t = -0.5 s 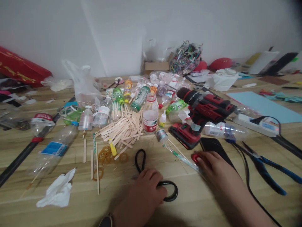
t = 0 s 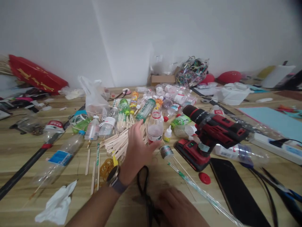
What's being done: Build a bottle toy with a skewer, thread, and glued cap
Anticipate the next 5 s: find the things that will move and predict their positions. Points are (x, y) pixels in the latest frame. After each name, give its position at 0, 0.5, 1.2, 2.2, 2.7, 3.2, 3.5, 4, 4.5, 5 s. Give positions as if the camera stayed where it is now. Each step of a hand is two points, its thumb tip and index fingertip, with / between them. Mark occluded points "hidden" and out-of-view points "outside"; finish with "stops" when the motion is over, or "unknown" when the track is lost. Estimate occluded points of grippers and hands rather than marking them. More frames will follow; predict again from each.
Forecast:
black scissors: (150, 203) (152, 200) (187, 175) (193, 166) (171, 204) (174, 200) (173, 204) (165, 218) (165, 222) (172, 218)
clear water bottle with red label: (155, 128) (154, 154) outside (138, 203) outside (120, 225) outside outside outside outside
right hand: (161, 212)/(157, 206) (165, 207)/(161, 211) (189, 182)/(188, 194) (182, 157)/(185, 151) (166, 194)/(159, 186) (169, 194)/(160, 189) (166, 193)/(167, 200) (161, 190)/(159, 201) (157, 189)/(156, 188) (164, 189)/(159, 181)

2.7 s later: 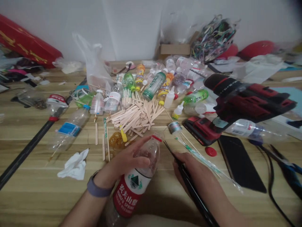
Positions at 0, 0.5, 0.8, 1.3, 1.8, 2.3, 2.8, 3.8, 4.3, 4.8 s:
black scissors: (183, 170) (186, 167) (185, 170) (177, 180) (178, 183) (187, 180) (197, 171) (192, 168) (184, 168) (178, 167)
clear water bottle with red label: (134, 184) (133, 186) (132, 193) (136, 194) (139, 196) (137, 195) (139, 192) (143, 187) (135, 188) (137, 189)
left hand: (152, 162)/(154, 137) (153, 164)/(156, 139) (157, 173)/(155, 144) (158, 170)/(157, 149) (161, 175)/(162, 151) (163, 175)/(158, 142) unknown
right hand: (178, 162)/(171, 155) (181, 163)/(172, 158) (178, 161)/(178, 167) (173, 159)/(170, 167) (172, 158)/(168, 157) (180, 158)/(171, 152) (177, 149)/(178, 156) (177, 141)/(173, 138) unknown

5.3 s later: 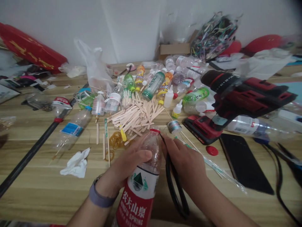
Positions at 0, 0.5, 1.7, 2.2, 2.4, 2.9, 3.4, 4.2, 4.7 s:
black scissors: (169, 165) (177, 163) (191, 164) (200, 166) (193, 164) (174, 159) (172, 155) (175, 159) (180, 157)
clear water bottle with red label: (140, 186) (140, 186) (137, 186) (136, 190) (135, 190) (146, 185) (147, 185) (148, 183) (150, 182)
left hand: (153, 152)/(157, 134) (154, 149)/(165, 138) (157, 153)/(163, 134) (158, 166)/(159, 138) (158, 166)/(156, 137) (162, 153)/(161, 135) unknown
right hand: (169, 143)/(164, 138) (176, 138)/(167, 133) (176, 143)/(164, 137) (174, 147)/(168, 148) unknown

